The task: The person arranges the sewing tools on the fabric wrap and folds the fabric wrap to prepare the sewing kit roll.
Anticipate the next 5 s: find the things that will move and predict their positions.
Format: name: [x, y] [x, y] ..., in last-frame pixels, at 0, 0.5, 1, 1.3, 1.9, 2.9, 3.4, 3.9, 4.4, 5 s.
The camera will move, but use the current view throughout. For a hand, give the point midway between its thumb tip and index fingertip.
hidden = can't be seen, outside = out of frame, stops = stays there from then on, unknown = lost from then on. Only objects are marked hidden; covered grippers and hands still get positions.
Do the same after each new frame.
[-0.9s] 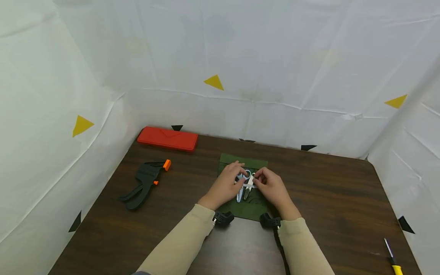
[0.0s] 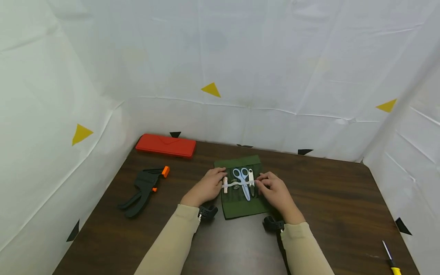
green fabric sewing kit wrap with tools: [241, 187] [243, 186] [245, 181] [247, 180] [248, 177] [248, 172] [247, 176] [247, 181] [247, 183] [247, 187]
left hand: [226, 175] [226, 178] [227, 184] [230, 187] [230, 184] [227, 176] [227, 171] [226, 172] [227, 173] [225, 175]
right hand: [257, 185] [263, 180] [264, 179] [264, 181] [261, 193] [266, 183] [269, 178] [268, 181] [270, 186] [271, 189]

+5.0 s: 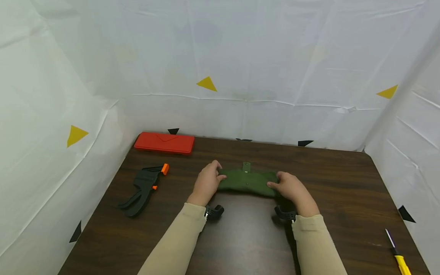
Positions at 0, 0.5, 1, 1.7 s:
left hand: [225, 171] [247, 182] stops
right hand: [271, 183] [272, 177] [253, 178] [248, 163]

